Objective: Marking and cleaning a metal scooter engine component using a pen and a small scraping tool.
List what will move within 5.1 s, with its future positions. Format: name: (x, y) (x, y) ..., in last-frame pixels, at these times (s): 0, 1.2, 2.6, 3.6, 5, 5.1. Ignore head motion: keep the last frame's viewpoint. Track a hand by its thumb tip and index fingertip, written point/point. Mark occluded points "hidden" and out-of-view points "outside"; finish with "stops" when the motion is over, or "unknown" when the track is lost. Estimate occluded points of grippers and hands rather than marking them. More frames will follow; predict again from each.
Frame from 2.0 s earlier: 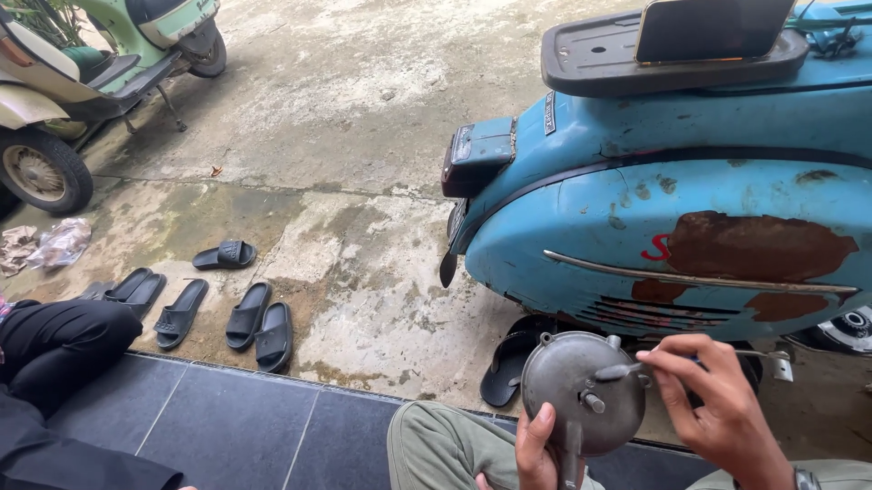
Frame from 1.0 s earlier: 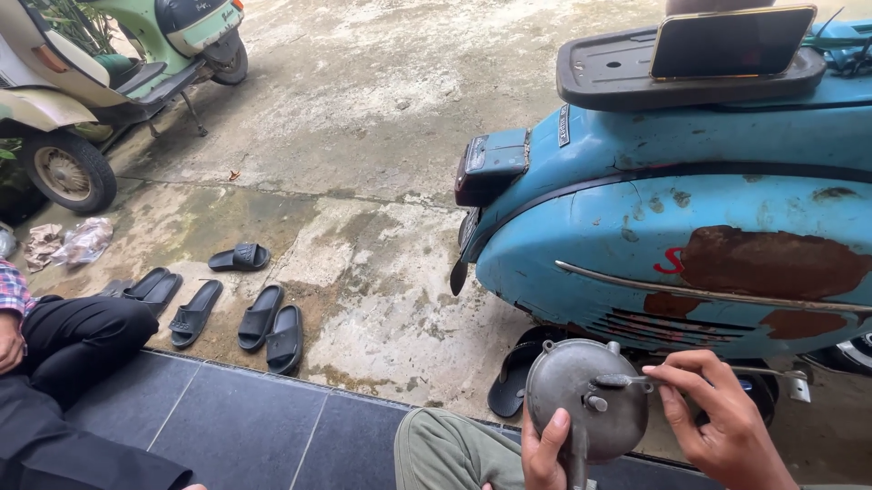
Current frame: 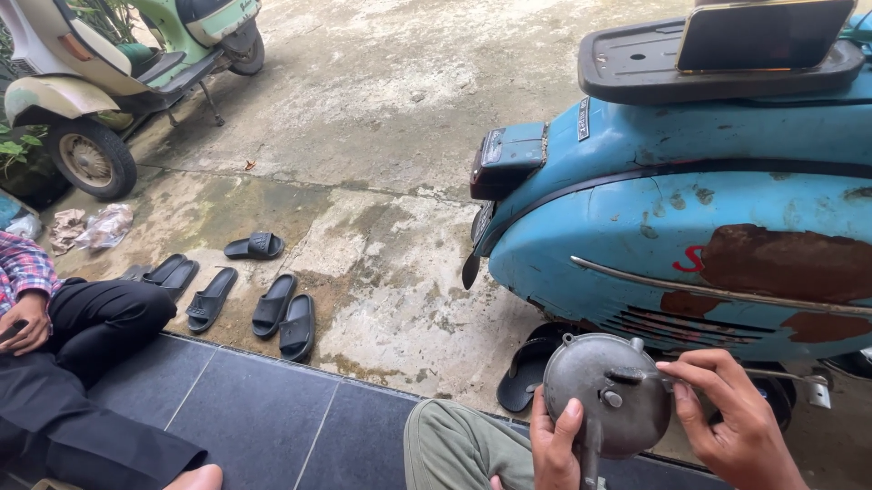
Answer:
round gray metal engine cover: (606, 395) (587, 381) (611, 395) (614, 398) (612, 389) (611, 389)
small blue-handled scraping brush: (662, 380) (664, 374) (678, 385) stops
left hand: (569, 401)/(545, 381) (545, 389)/(537, 374) (578, 408)/(561, 380) (578, 417)/(554, 387) (581, 413)/(569, 377) (579, 413)/(568, 377)
right hand: (678, 388)/(660, 365) (672, 380)/(660, 354) (684, 395)/(672, 370) stops

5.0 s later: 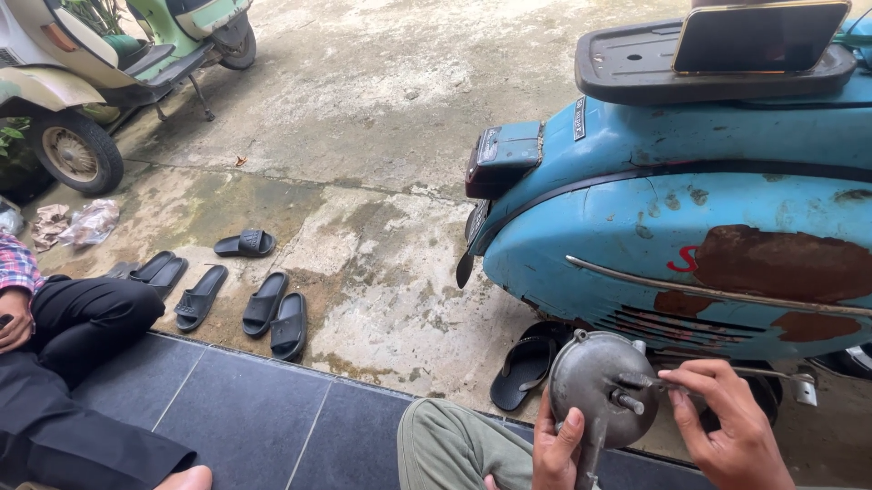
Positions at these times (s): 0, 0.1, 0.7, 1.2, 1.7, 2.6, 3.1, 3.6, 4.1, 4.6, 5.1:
small blue-handled scraping brush: (669, 384) (668, 382) (677, 389) (667, 394) (666, 390) (662, 391) (659, 392) (657, 393) (651, 392) (654, 384) (656, 394)
left hand: (572, 413)/(561, 377) (571, 413)/(560, 377) (576, 421)/(570, 383) (571, 419)/(571, 372) (568, 419)/(569, 377) (564, 436)/(562, 401) (547, 404)/(578, 379) (546, 408)/(564, 382) (538, 417)/(544, 388) (545, 401)/(573, 378) (549, 406)/(579, 385)
right hand: (676, 398)/(665, 375) (677, 398)/(664, 374) (679, 404)/(668, 382) (672, 407)/(659, 383) (670, 405)/(657, 381) (667, 403)/(656, 381) (664, 403)/(651, 380) (662, 402)/(648, 381) (654, 401)/(640, 380) (658, 395)/(642, 377) (658, 403)/(643, 381)

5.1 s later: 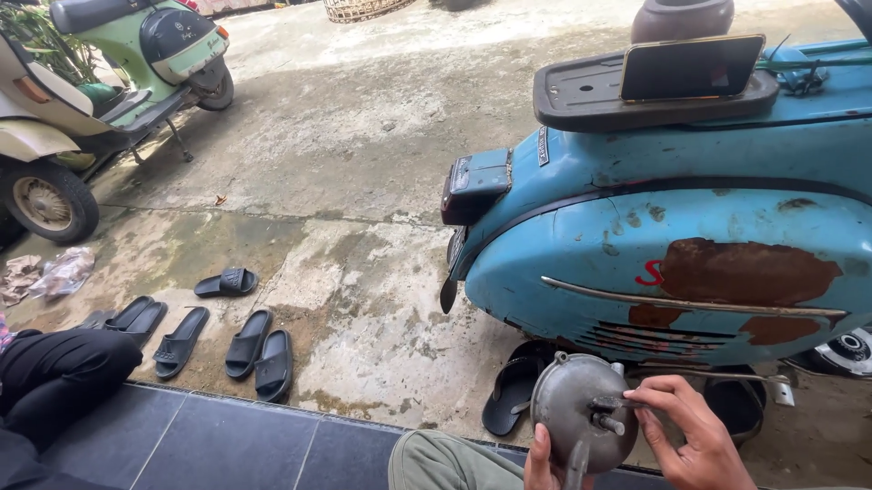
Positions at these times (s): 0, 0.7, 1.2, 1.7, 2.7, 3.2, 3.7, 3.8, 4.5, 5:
left hand: (536, 425)/(565, 401) (536, 427)/(564, 399) (535, 424)/(564, 397) (533, 425)/(561, 397) (541, 441)/(558, 396) (550, 445)/(569, 400) (529, 459)/(562, 429) (528, 438)/(563, 408) (532, 435)/(566, 410) (528, 434)/(580, 403)

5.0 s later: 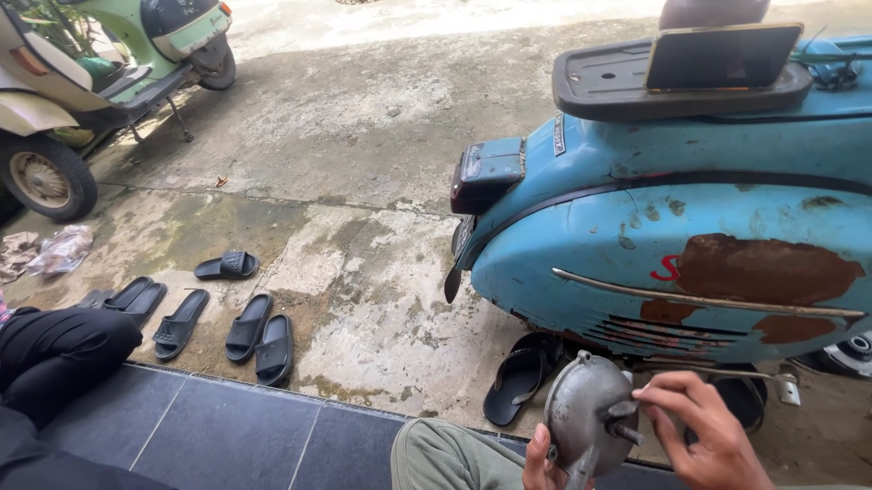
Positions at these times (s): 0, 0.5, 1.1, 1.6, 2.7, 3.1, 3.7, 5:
small blue-handled scraping brush: (647, 406) (650, 407) (659, 399) (653, 406) (661, 409) (656, 427) (646, 435) (650, 433)
left hand: (536, 428)/(588, 400) (542, 431)/(576, 403) (529, 419)/(571, 401) (520, 431)/(570, 412) (554, 445)/(568, 421) (572, 441)/(586, 439) (548, 433)/(564, 415) (606, 442)/(557, 402)
right hand: (656, 408)/(641, 389) (662, 413)/(649, 394) (665, 408)/(651, 384) (666, 408)/(651, 389) (668, 424)/(655, 395) (659, 428)/(643, 417) (623, 428)/(618, 414) (626, 425)/(626, 411)

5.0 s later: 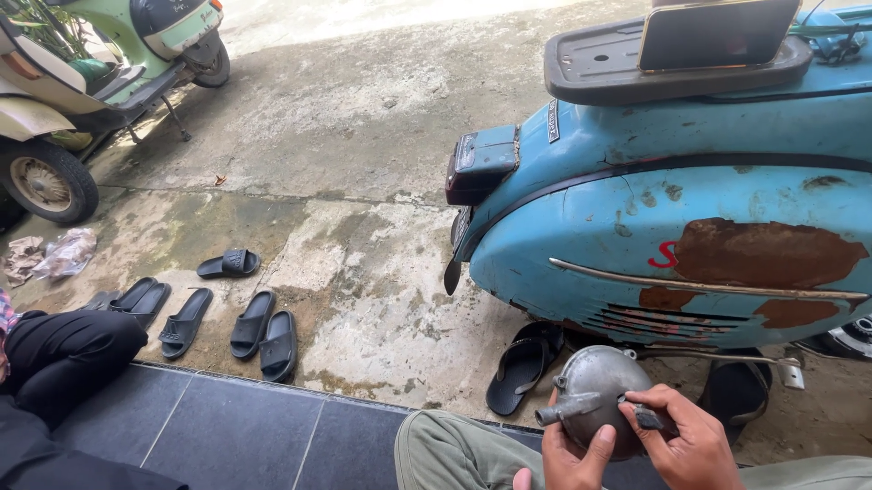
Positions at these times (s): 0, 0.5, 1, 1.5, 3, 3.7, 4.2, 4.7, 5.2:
round gray metal engine cover: (602, 402) (602, 398) (601, 401) (600, 399) (583, 406) stops
small blue-handled scraping brush: (651, 419) (654, 416) (657, 415) (662, 411) (642, 386) (641, 394) (638, 386) (643, 392) (650, 394)
left hand: (607, 429)/(559, 390) (615, 428)/(572, 381) (617, 425)/(556, 383) (618, 429)/(570, 395) (586, 425)/(538, 388) (586, 427)/(539, 386) (568, 421)/(531, 384) (564, 431)/(544, 383) (560, 431)/(533, 400)
right hand: (627, 412)/(628, 398) (625, 402)/(628, 390) (624, 397)/(627, 397) (626, 392)/(626, 398) (645, 398)/(629, 378) (650, 398)/(634, 377) (652, 392)/(636, 375) (654, 396)/(638, 379) (660, 397)/(645, 378)

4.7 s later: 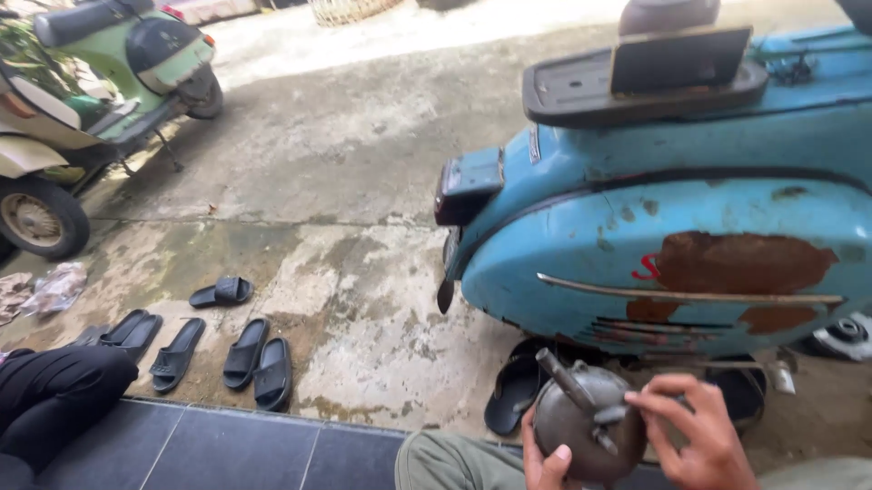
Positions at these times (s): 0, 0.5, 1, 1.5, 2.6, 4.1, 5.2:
left hand: (562, 451)/(541, 402) (559, 451)/(531, 420) (560, 462)/(533, 414) (561, 460)/(532, 417) (579, 466)/(546, 428) (598, 472)/(567, 426) (602, 471)/(577, 437)

